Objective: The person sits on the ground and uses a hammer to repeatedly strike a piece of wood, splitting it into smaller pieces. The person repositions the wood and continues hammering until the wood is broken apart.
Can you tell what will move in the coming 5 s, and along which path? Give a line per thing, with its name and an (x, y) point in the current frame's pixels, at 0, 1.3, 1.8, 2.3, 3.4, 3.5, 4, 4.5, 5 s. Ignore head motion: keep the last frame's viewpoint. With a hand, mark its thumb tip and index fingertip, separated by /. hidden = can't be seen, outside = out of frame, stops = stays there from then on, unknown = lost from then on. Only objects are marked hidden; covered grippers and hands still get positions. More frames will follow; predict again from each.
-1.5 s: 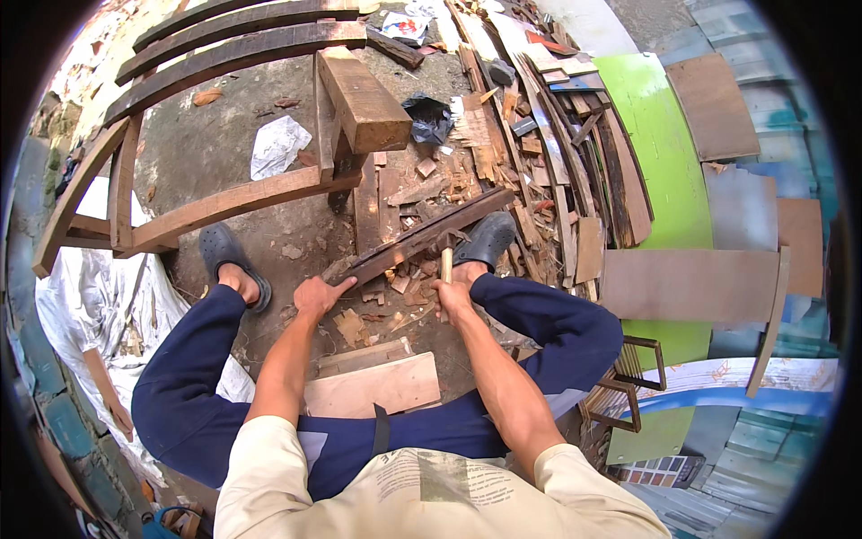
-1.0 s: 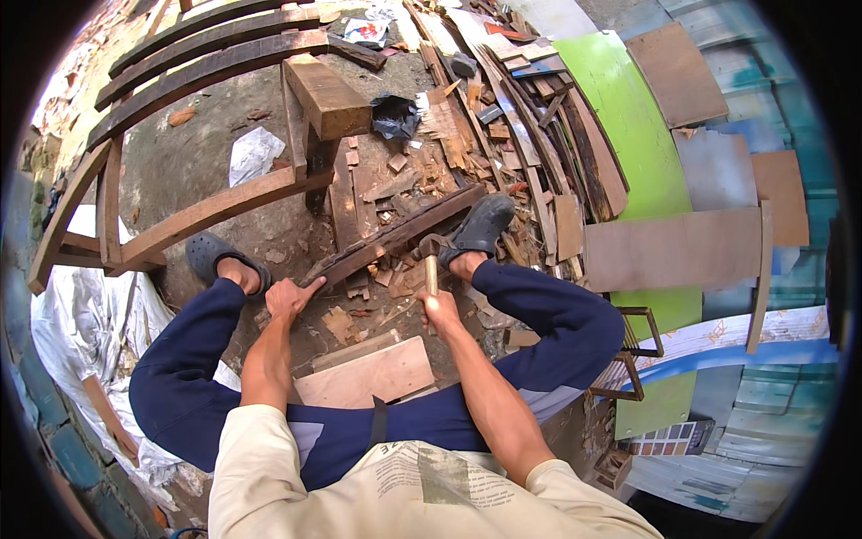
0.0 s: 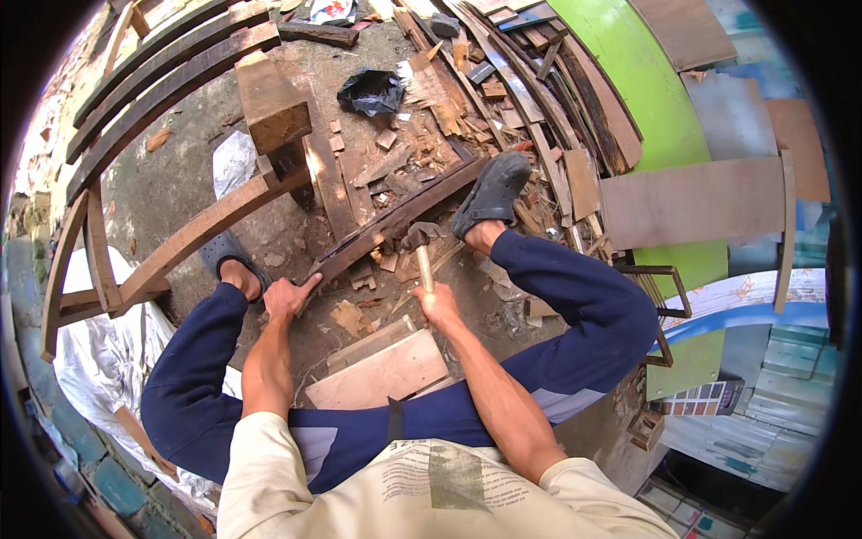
claw hammer with wooden handle: (424, 263) (409, 193) (407, 212) (415, 220) (442, 196) (468, 163) (446, 155) (438, 203) (458, 227)
long dark wooden plank: (388, 225) (378, 240) (378, 244) (380, 245) (385, 244) (386, 241) (387, 241) (387, 238) (392, 232)
left hand: (320, 279)/(288, 297) (324, 288)/(295, 308) (326, 289)/(294, 304) (327, 290)/(296, 306) (329, 297)/(301, 314) (327, 299)/(299, 314) (327, 297)/(298, 314) (329, 296)/(299, 312) (334, 300)/(306, 296)
right hand: (415, 291)/(420, 302) (393, 215)/(397, 224) (391, 231)/(396, 236) (397, 236)/(399, 241) (428, 210)/(427, 213) (451, 180)/(453, 186) (433, 175)/(435, 183) (423, 222)/(425, 228) (447, 250)/(450, 256)

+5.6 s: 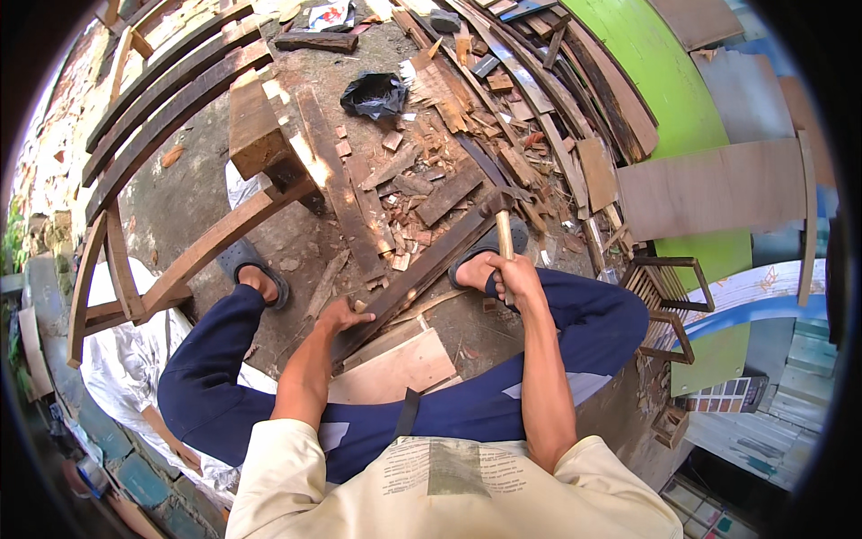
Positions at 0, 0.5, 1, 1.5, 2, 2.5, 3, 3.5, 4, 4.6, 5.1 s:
claw hammer with wooden handle: (504, 233) (507, 241) (497, 235) (494, 176) (500, 228) (464, 240) (502, 240) (495, 222) (500, 218) (485, 236) (449, 276)
long dark wooden plank: (415, 279) (415, 260) (394, 230) (398, 231) (402, 232) (415, 235) (418, 234) (408, 237) (417, 233) (415, 234) (408, 231)
thin dark wooden strip: hidden hidden hidden (408, 235) (413, 235) (427, 237) (429, 235) (419, 241) (430, 238) (428, 243) (436, 248)
left hand: (375, 323)/(349, 302) (359, 324)/(339, 300) (347, 307)/(325, 288) (341, 300)/(321, 294) (338, 298)/(322, 292) (352, 294)/(331, 300) (348, 294)/(329, 302) (349, 295)/(331, 304) (353, 296)/(334, 302) (351, 297)/(331, 304) (345, 284)/(327, 298)
right hand: (491, 258)/(495, 268) (492, 261)/(494, 270) (481, 256)/(484, 264) (474, 204)/(483, 218) (480, 248)/(487, 256) (456, 258)/(462, 269) (464, 235)/(464, 246) (466, 229)/(470, 244) (478, 232)/(481, 244) (467, 246)/(468, 255) (439, 282)/(439, 289)

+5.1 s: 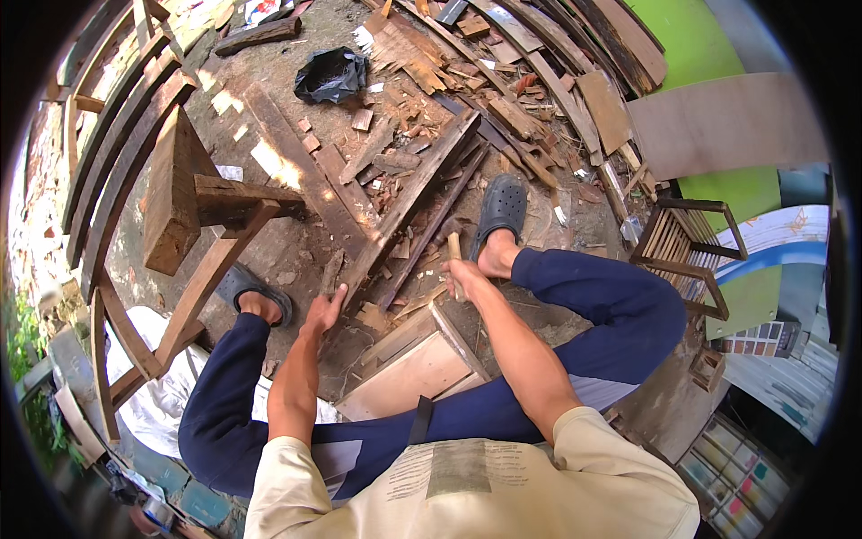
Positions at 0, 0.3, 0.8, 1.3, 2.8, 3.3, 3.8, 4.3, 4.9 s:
claw hammer with wooden handle: (455, 251) (462, 254) (450, 241) (453, 223) (459, 217) (474, 230) (430, 246) (394, 232) (388, 225)
long dark wooden plank: (401, 212) (396, 205) (385, 210) (388, 204) (382, 210) (382, 218) (380, 217) (378, 229) (378, 232)
thin dark wooden strip: (435, 226) (435, 226) (435, 226) (434, 230) (483, 17) stops
left hand: (345, 285)/(334, 298) (329, 270)/(317, 294) (349, 268)/(327, 253) (378, 234)/(375, 214) (349, 304)/(317, 284) (351, 303)/(317, 285) (352, 296)/(321, 278) (356, 296)/(326, 280) (358, 301)/(330, 283)
right hand: (444, 262)/(446, 268) (449, 268)/(453, 274) (436, 247)/(437, 235) (412, 254)/(408, 248) (458, 206)/(465, 199) (483, 248)/(489, 235) (441, 260)/(439, 238) (402, 228)/(405, 223) (394, 213)/(399, 211)

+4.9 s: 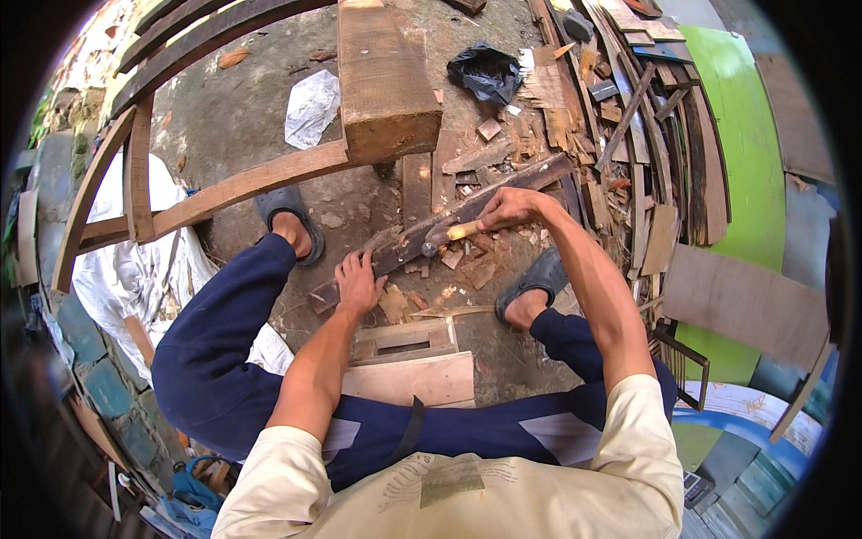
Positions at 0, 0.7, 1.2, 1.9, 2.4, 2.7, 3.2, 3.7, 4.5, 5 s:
claw hammer with wooden handle: (461, 232) (467, 232) (475, 235) (424, 256) (493, 293) (515, 315) (488, 302) (492, 253) (469, 209) (472, 217)
long dark wooden plank: (440, 229) (431, 236) (437, 232) (447, 227) (437, 239) (455, 234) (465, 230) (449, 230) (427, 235) (427, 235)
left hand: (385, 279)/(368, 247) (382, 278)/(371, 244) (384, 276)/(374, 241) (383, 274)/(372, 236) (407, 228)/(401, 219) (444, 246)/(444, 225) (446, 252)/(442, 234) (408, 248)/(384, 224) (415, 251)/(386, 228) unknown
right hand: (482, 228)/(482, 227) (486, 231)/(498, 225) (486, 235)/(518, 237) (433, 280)/(439, 279) (502, 326)/(523, 317) (522, 347)/(539, 340) (496, 328)/(513, 319) (492, 281)/(496, 288) (465, 226)/(473, 238) (466, 236)/(478, 247)

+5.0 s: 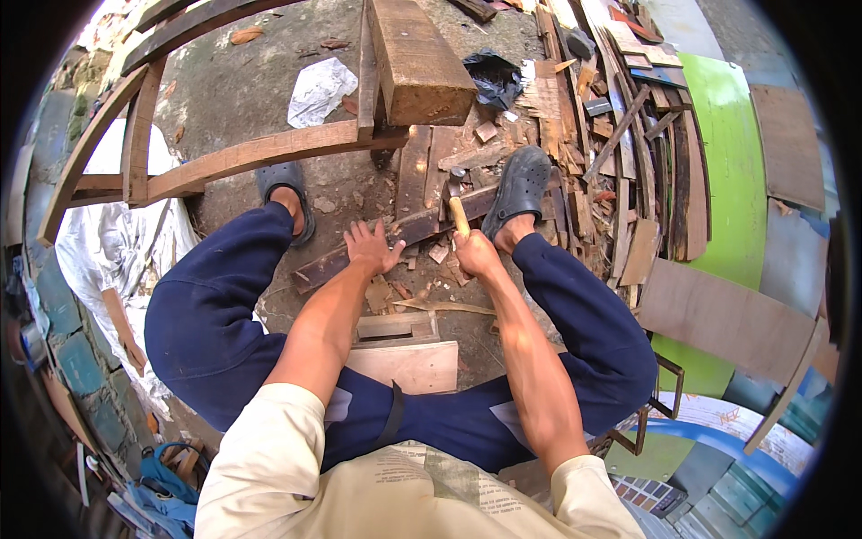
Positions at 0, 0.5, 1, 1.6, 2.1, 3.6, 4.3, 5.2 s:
claw hammer with wooden handle: (458, 216) (462, 212) (463, 215) (451, 206) (458, 239) (439, 229) (450, 227) (387, 239)
right hand: (452, 232)/(462, 245) (461, 220)/(457, 232) (460, 228)/(464, 220) (484, 224)/(459, 200) (486, 238)/(481, 238) (434, 227)/(446, 227) (562, 143)/(542, 142) (397, 191)/(408, 171)

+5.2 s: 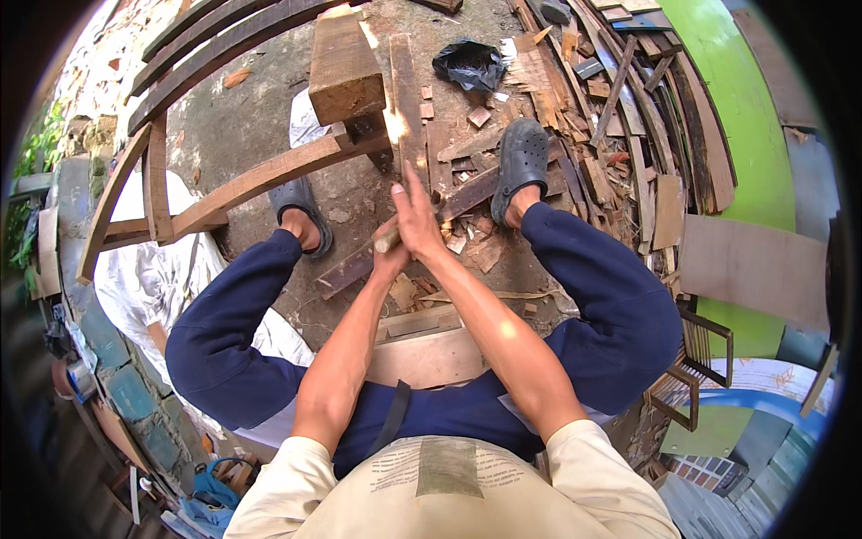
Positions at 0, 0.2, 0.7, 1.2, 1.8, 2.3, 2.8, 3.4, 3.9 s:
claw hammer with wooden handle: (400, 236) (400, 233) (384, 264) (416, 270) (453, 261) (409, 245) (412, 218) (406, 217) (408, 228)
left hand: (417, 231)/(410, 218) (423, 225)/(419, 222) (396, 256)/(399, 256) (426, 267)/(418, 268) (440, 273)/(423, 244) (393, 269)/(360, 239) (404, 276)/(362, 237) stops
right hand: (392, 187)/(404, 166) (471, 204)/(469, 202) (436, 242)/(434, 248) (444, 238)/(445, 255) (460, 273)/(461, 253) (418, 258)/(412, 243) (396, 217)/(404, 222) (389, 205)/(397, 218) (388, 221)/(395, 230)

